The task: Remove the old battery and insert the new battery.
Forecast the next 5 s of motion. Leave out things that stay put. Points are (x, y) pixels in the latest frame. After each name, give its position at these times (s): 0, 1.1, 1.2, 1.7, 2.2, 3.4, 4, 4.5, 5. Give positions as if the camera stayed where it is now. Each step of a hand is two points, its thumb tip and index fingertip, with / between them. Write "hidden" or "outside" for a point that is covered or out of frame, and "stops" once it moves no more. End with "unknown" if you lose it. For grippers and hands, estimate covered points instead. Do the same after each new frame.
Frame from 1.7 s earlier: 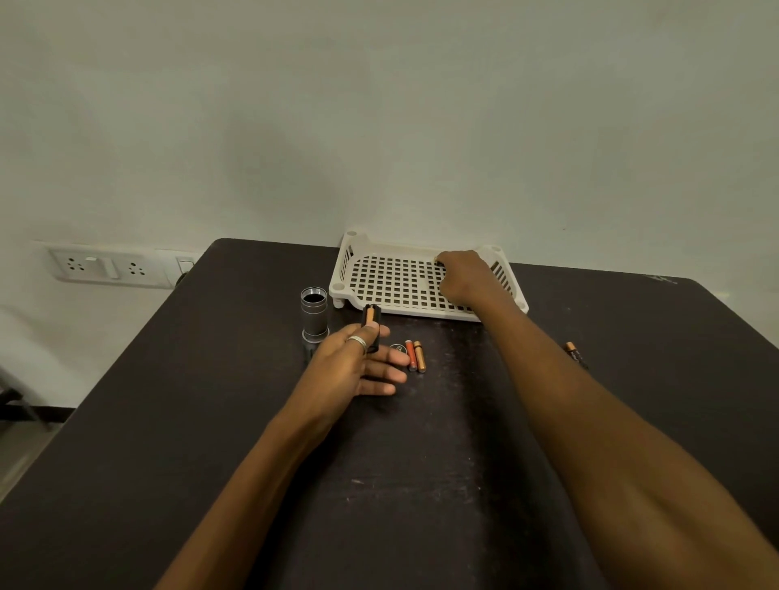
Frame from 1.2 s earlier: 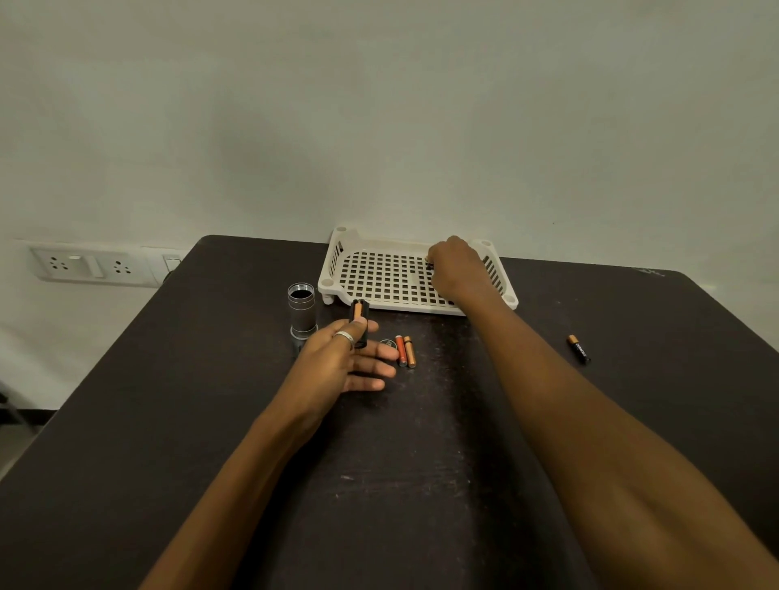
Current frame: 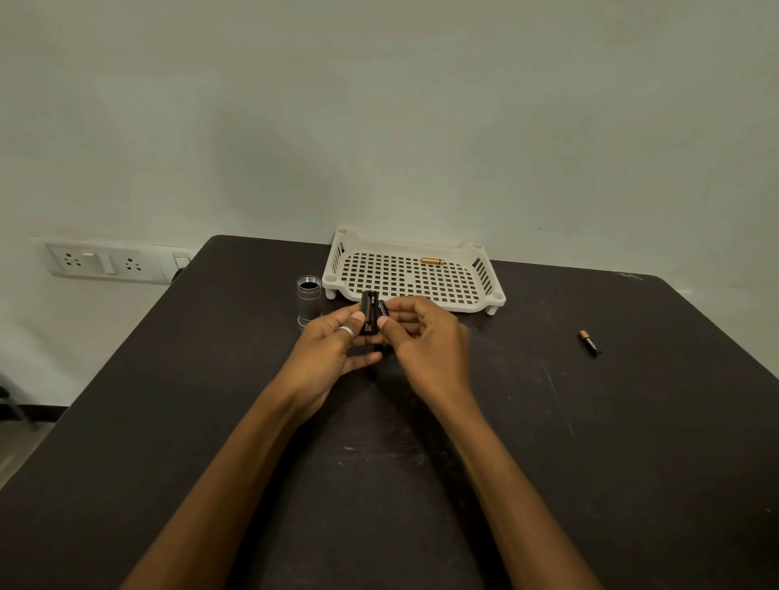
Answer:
black cylindrical battery holder: (369, 313) (368, 318) (368, 319) (388, 334) (385, 333) (374, 326) (369, 316) (369, 319) (373, 322)
orange and black battery: (383, 310) (367, 314) (366, 314) (393, 329) (393, 328) hidden hidden hidden hidden
left hand: (362, 316)/(382, 304) (378, 329)/(392, 316) (380, 328)/(387, 319) (403, 345)/(397, 320) (405, 344)/(394, 314) (395, 332)/(397, 319) (384, 317)/(389, 308) (377, 316)/(386, 303) (378, 310)/(388, 305)
right hand: (383, 319)/(384, 299) (379, 314)/(376, 291) (434, 296)/(432, 275) (595, 331)/(630, 320) (573, 349)/(556, 350) (406, 329)/(400, 300) (370, 347)/(374, 302) (367, 346)/(377, 292) (369, 346)/(376, 290)

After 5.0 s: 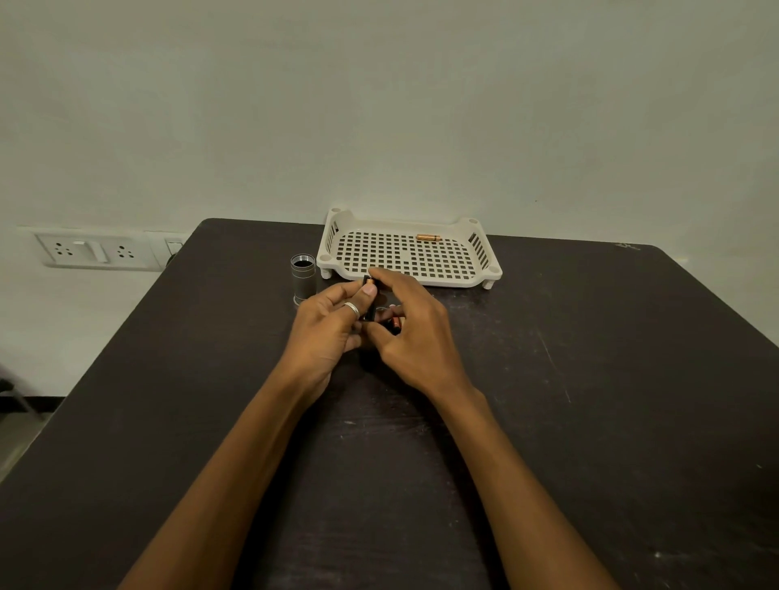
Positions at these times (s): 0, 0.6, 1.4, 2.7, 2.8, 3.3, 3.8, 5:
black cylindrical battery holder: (369, 298) (371, 295) (367, 295) (365, 294) (364, 294) (363, 295) (370, 294) (384, 290)
orange battery: (427, 237) (427, 237) hidden (377, 284) (370, 291) (369, 293) (370, 291) hidden
left hand: (373, 287)/(383, 281) (368, 288)/(383, 280) (356, 288)/(374, 286) (359, 289)/(380, 282) (359, 289)/(378, 280) (358, 289)/(376, 279) (376, 301)/(385, 286) (332, 292)/(274, 260)
right hand: (366, 322)/(371, 267) (369, 321)/(375, 262) (429, 233)/(427, 223) (378, 292)/(377, 278) (371, 297)/(369, 285) (370, 312)/(364, 275) (371, 316)/(371, 261) (378, 298)/(391, 265)

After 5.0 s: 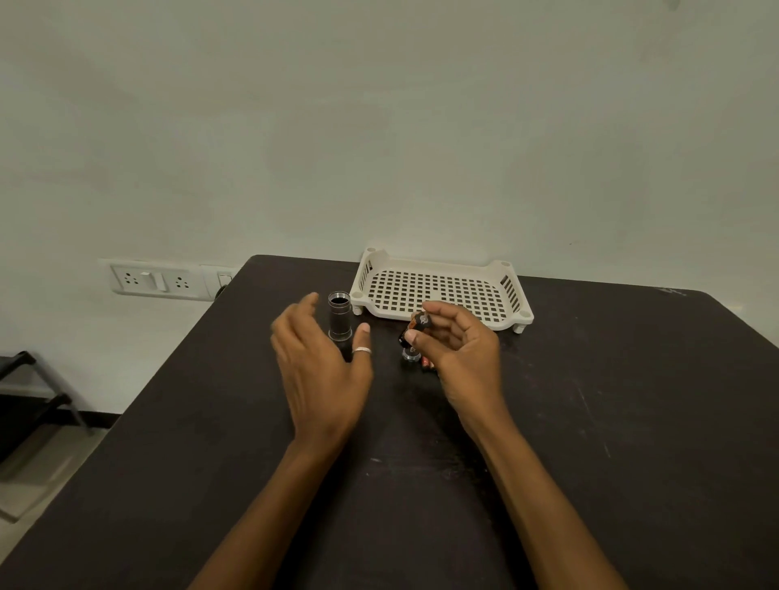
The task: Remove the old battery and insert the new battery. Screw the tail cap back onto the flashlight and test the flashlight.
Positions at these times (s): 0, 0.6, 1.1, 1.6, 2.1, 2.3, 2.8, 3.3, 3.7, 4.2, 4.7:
black cylindrical battery holder: (415, 328) (417, 322) (428, 312) (415, 317) (407, 316) hidden hidden hidden hidden hidden hidden
silver flashlight body: (341, 324) (354, 319) (372, 322) (377, 327) (380, 330) (377, 327) (375, 326) (378, 328) (380, 333) (381, 338) (384, 339)
silver flashlight tail cap: (411, 355) (411, 355) (411, 355) (411, 355) (411, 355) (411, 355) (408, 352) (421, 321) (412, 328) (408, 334) (408, 335)
left hand: (365, 328)/(314, 296) (361, 330)/(354, 301) (374, 336)/(372, 305) (379, 342)/(377, 307) (379, 346)/(380, 311) (377, 342)/(377, 309) (377, 340)/(373, 308) (375, 344)/(374, 310) (371, 352)/(377, 316) stops
right hand: (408, 336)/(423, 305) (411, 335)/(419, 302) (441, 313)/(442, 304) (434, 312)/(434, 304) (405, 322)/(412, 305) (421, 322)/(423, 308) (403, 359)/(410, 341) (413, 332)/(424, 310) (406, 340)/(410, 314) (401, 348)/(409, 322) (400, 345)/(408, 326)

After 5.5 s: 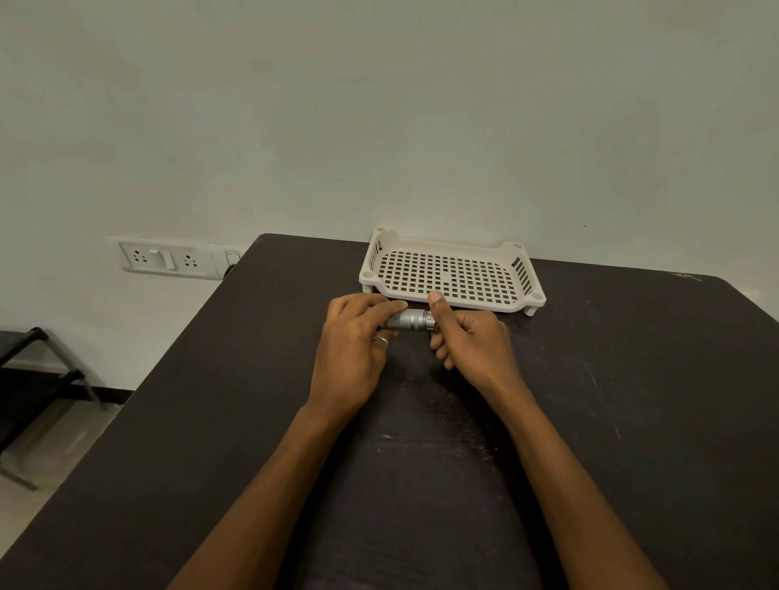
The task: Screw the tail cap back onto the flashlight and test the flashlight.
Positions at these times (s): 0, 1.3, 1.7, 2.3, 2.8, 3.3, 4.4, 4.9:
silver flashlight tail cap: (431, 320) (426, 320) (427, 321) (432, 322) (429, 321) (429, 322) (426, 322) (447, 314)
left hand: (387, 335)/(396, 301) (383, 334)/(396, 302) (384, 334)/(397, 302) (385, 337)/(400, 302) (385, 336)/(400, 301) (384, 335)/(398, 301) (388, 335)/(400, 300) (380, 294)/(383, 317)
right hand: (434, 289)/(427, 339) (425, 306)/(425, 328) (423, 313)/(424, 309) (433, 296)/(431, 327) (429, 308)/(426, 337) (427, 323)/(424, 321) (424, 318)/(422, 320) (439, 323)/(440, 305)

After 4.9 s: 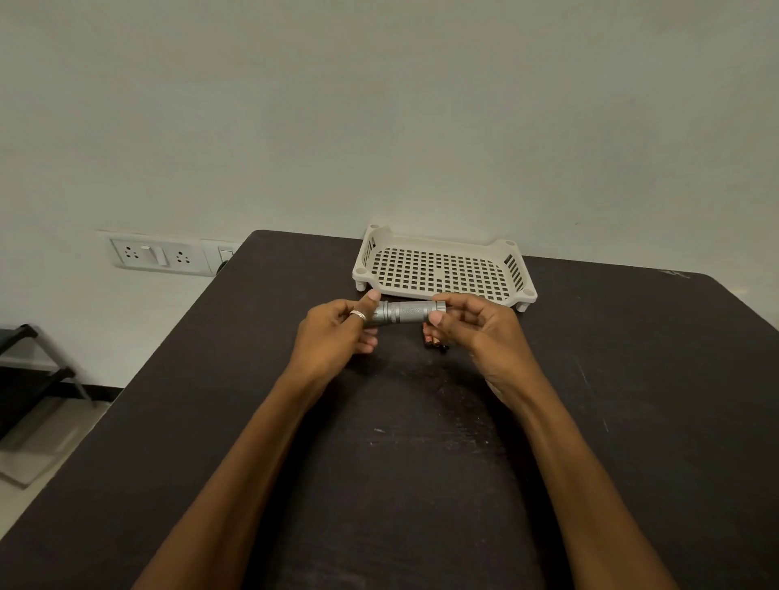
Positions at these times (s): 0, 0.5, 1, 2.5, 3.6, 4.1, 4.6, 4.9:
silver flashlight body: (397, 313) (402, 313) (397, 312) (397, 302) (414, 308) (425, 298) stops
silver flashlight tail cap: (439, 309) (444, 317) (436, 315) (442, 297) (460, 300) (472, 292) stops
left hand: (373, 289)/(376, 312) (377, 297)/(381, 293) (373, 295)/(377, 292) (376, 296)/(375, 289) (296, 261)/(352, 270) (281, 259)/(344, 265) stops
right hand: (431, 318)/(433, 300) (444, 288)/(433, 336) (434, 305)/(431, 331) (429, 291)/(447, 289) (437, 291)/(457, 295) (447, 287)/(471, 288) (455, 284)/(475, 287) (455, 285)/(473, 288)

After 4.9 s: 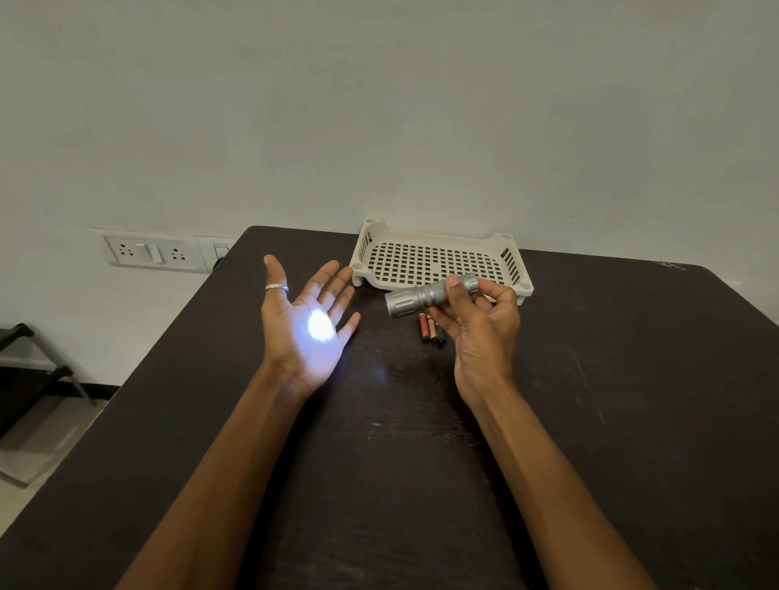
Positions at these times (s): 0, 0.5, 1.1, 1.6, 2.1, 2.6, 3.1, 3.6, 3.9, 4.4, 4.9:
silver flashlight body: (425, 297) (422, 297) (414, 300) (445, 273) (441, 274) (442, 298) (438, 295) (436, 288) (431, 292) stops
silver flashlight tail cap: (471, 283) (467, 284) (459, 285) (467, 297) (468, 292) (476, 266) (484, 285) (484, 280) (477, 281) stops
right hand: (451, 280)/(469, 282) (448, 279)/(464, 280) (437, 282)/(460, 276) (439, 287)/(473, 287) (437, 287)/(472, 278) (455, 272)/(487, 258) (472, 276)/(487, 271) (466, 276)/(484, 272) (462, 275)/(481, 275) (457, 277)/(471, 282) (460, 281)/(469, 283)

